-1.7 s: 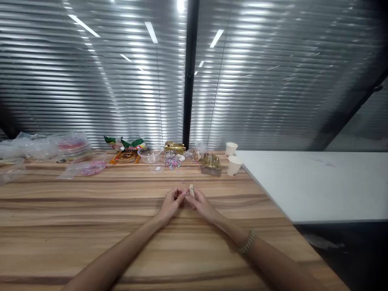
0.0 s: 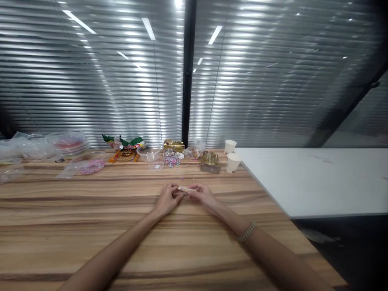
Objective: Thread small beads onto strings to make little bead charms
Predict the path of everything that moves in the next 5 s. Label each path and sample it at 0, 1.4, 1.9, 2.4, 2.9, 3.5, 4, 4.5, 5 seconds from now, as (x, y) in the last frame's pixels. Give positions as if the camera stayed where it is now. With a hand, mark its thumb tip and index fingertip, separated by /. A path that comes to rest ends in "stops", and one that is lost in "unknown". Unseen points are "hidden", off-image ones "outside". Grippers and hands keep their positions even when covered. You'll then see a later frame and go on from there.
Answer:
left hand: (183, 194)/(183, 192) (181, 187)/(180, 182) (180, 187)/(180, 182) (179, 187)/(179, 181) (178, 185)/(176, 181) (178, 184)/(178, 181) (185, 191)/(187, 187) (185, 190)/(184, 194) (182, 188)/(182, 191)

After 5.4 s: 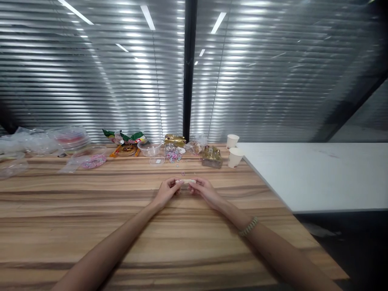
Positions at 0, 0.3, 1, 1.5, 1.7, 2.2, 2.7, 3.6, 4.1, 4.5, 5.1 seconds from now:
left hand: (183, 182)/(183, 186) (183, 182)/(183, 185) (183, 182)/(181, 189) (183, 181)/(180, 191) (182, 181)/(181, 190) (183, 181)/(180, 191) (184, 182)/(180, 192) (184, 183)/(181, 193) stops
right hand: (190, 184)/(190, 184) (190, 184)/(189, 186) (190, 184)/(189, 186) (190, 184)/(189, 187) (190, 184)/(189, 187) (189, 184)/(188, 188) (188, 185)/(186, 189) (187, 186)/(185, 188) stops

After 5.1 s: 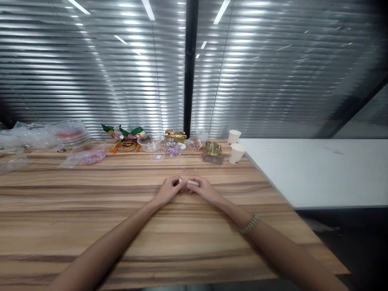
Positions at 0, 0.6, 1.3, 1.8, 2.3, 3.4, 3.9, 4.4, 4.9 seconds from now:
left hand: (186, 181)/(183, 190) (185, 179)/(182, 188) (184, 179)/(182, 187) (184, 178)/(182, 183) (182, 176)/(179, 182) (183, 177)/(182, 180) (183, 178)/(183, 178) stops
right hand: (187, 186)/(184, 183) (189, 181)/(189, 190) (189, 182)/(189, 191) (194, 175)/(193, 179) (193, 178)/(192, 181) (190, 180)/(187, 173) (191, 180)/(187, 180) stops

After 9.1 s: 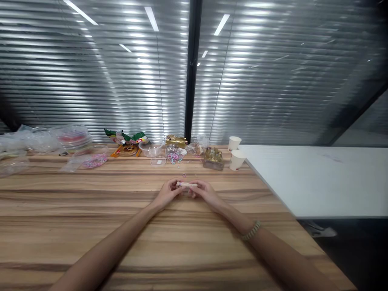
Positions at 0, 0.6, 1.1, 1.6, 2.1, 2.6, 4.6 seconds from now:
cream folded paper strip: (187, 184) (188, 187) (188, 188) (189, 186) (189, 184) (188, 179) (26, 197)
left hand: (186, 187)/(187, 184) (187, 189)/(187, 185) (187, 187)/(187, 187) (185, 186)/(186, 184) (184, 184)/(183, 191) (181, 180)/(182, 186) (125, 200)/(125, 194)

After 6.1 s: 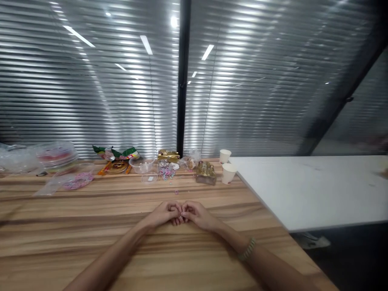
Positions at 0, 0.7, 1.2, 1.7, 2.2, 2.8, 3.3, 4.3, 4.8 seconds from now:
yellow folded paper strip: hidden hidden hidden hidden (277, 182) (249, 190) (176, 200) (177, 205) (178, 207)
small pink string loop: hidden (184, 215) (178, 210) (174, 199) (178, 204) (177, 204) (166, 199) (171, 199) (171, 198)
left hand: (183, 213)/(182, 216) (185, 218)/(185, 223) (182, 208)/(182, 216) (177, 202)/(178, 194) (181, 206)/(183, 202) (178, 206)/(181, 205) (170, 199)/(171, 190) (173, 202)/(174, 195) (174, 202)/(175, 196)
right hand: (180, 215)/(182, 215) (186, 213)/(187, 216) (187, 208)/(188, 210) (216, 198)/(214, 199) (273, 182)/(277, 178) (257, 197)/(254, 197) (183, 204)/(184, 204) (179, 204)/(174, 205) (180, 206)/(173, 206)

